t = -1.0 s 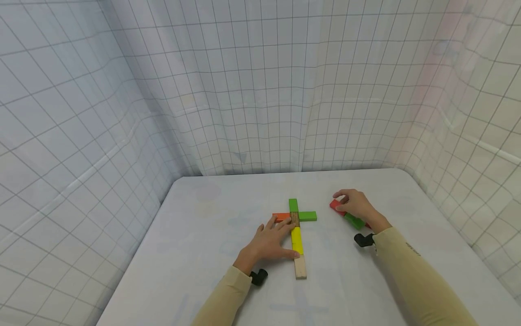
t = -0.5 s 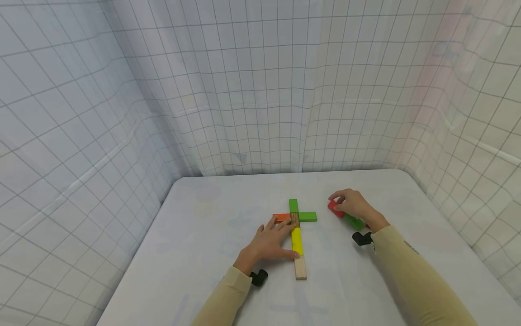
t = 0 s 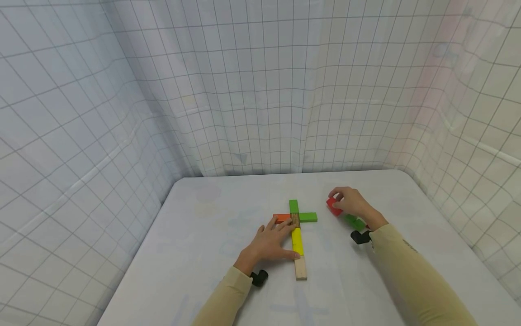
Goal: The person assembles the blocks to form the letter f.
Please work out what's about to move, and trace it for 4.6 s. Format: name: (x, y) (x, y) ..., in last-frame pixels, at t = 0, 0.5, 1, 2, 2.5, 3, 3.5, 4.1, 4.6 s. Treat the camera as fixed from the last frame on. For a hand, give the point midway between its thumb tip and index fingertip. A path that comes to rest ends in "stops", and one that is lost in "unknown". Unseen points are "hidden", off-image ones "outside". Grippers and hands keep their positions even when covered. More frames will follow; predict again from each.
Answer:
red rectangular block: (334, 206) (328, 201) (321, 197) (303, 190) (299, 190) (298, 192) stops
right hand: (323, 201) (317, 196) (312, 192) (295, 186) (291, 186) stops

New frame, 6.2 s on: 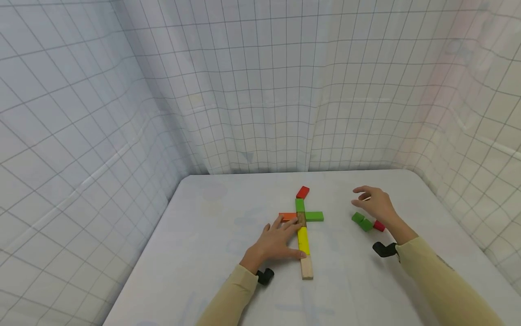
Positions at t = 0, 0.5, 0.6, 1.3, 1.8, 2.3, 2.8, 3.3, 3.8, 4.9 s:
green square block: (357, 217) (357, 217) (357, 217) (357, 217) (355, 216) (351, 209) (342, 201) (333, 194) (324, 189) (315, 186)
right hand: (344, 197) (348, 209) (349, 211) (347, 216) (344, 215) (340, 206) (331, 198) (323, 192) (315, 189) (305, 186)

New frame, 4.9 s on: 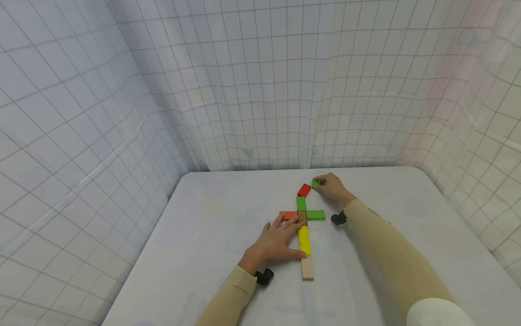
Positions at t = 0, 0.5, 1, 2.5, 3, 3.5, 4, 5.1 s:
right hand: (306, 183) (306, 183) (308, 182) (341, 193) (352, 208) (356, 219) (356, 224) (355, 223)

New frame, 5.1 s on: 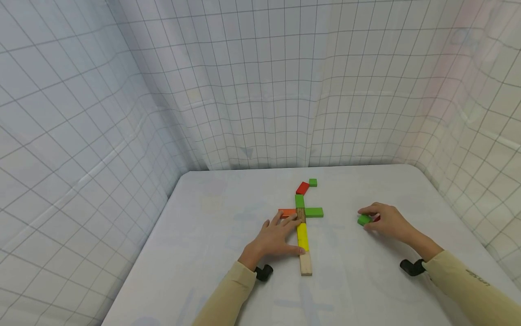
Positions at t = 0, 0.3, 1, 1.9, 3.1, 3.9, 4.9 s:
green square block: (364, 220) (363, 217) (357, 207) (341, 193) (323, 184) stops
right hand: (353, 220) (353, 215) (347, 206) (332, 192) (315, 184) stops

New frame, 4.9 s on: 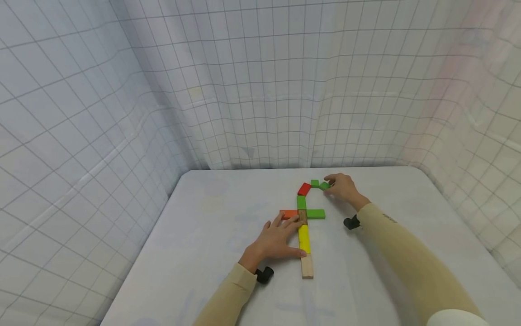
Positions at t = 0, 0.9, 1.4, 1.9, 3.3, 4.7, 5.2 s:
magenta square block: hidden hidden hidden hidden (384, 223) (364, 206) (346, 196)
right hand: (316, 185) (324, 183) (339, 188) (361, 200) (371, 223) (353, 206) (335, 197)

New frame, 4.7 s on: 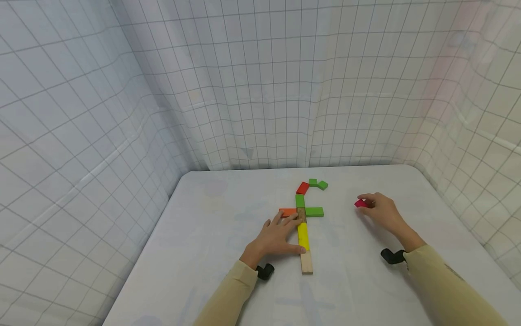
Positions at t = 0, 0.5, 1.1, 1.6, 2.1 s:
magenta square block: (361, 204) (343, 194) (334, 190) (330, 190) (328, 190)
right hand: (350, 204) (333, 195) (323, 191) (320, 191) (318, 192)

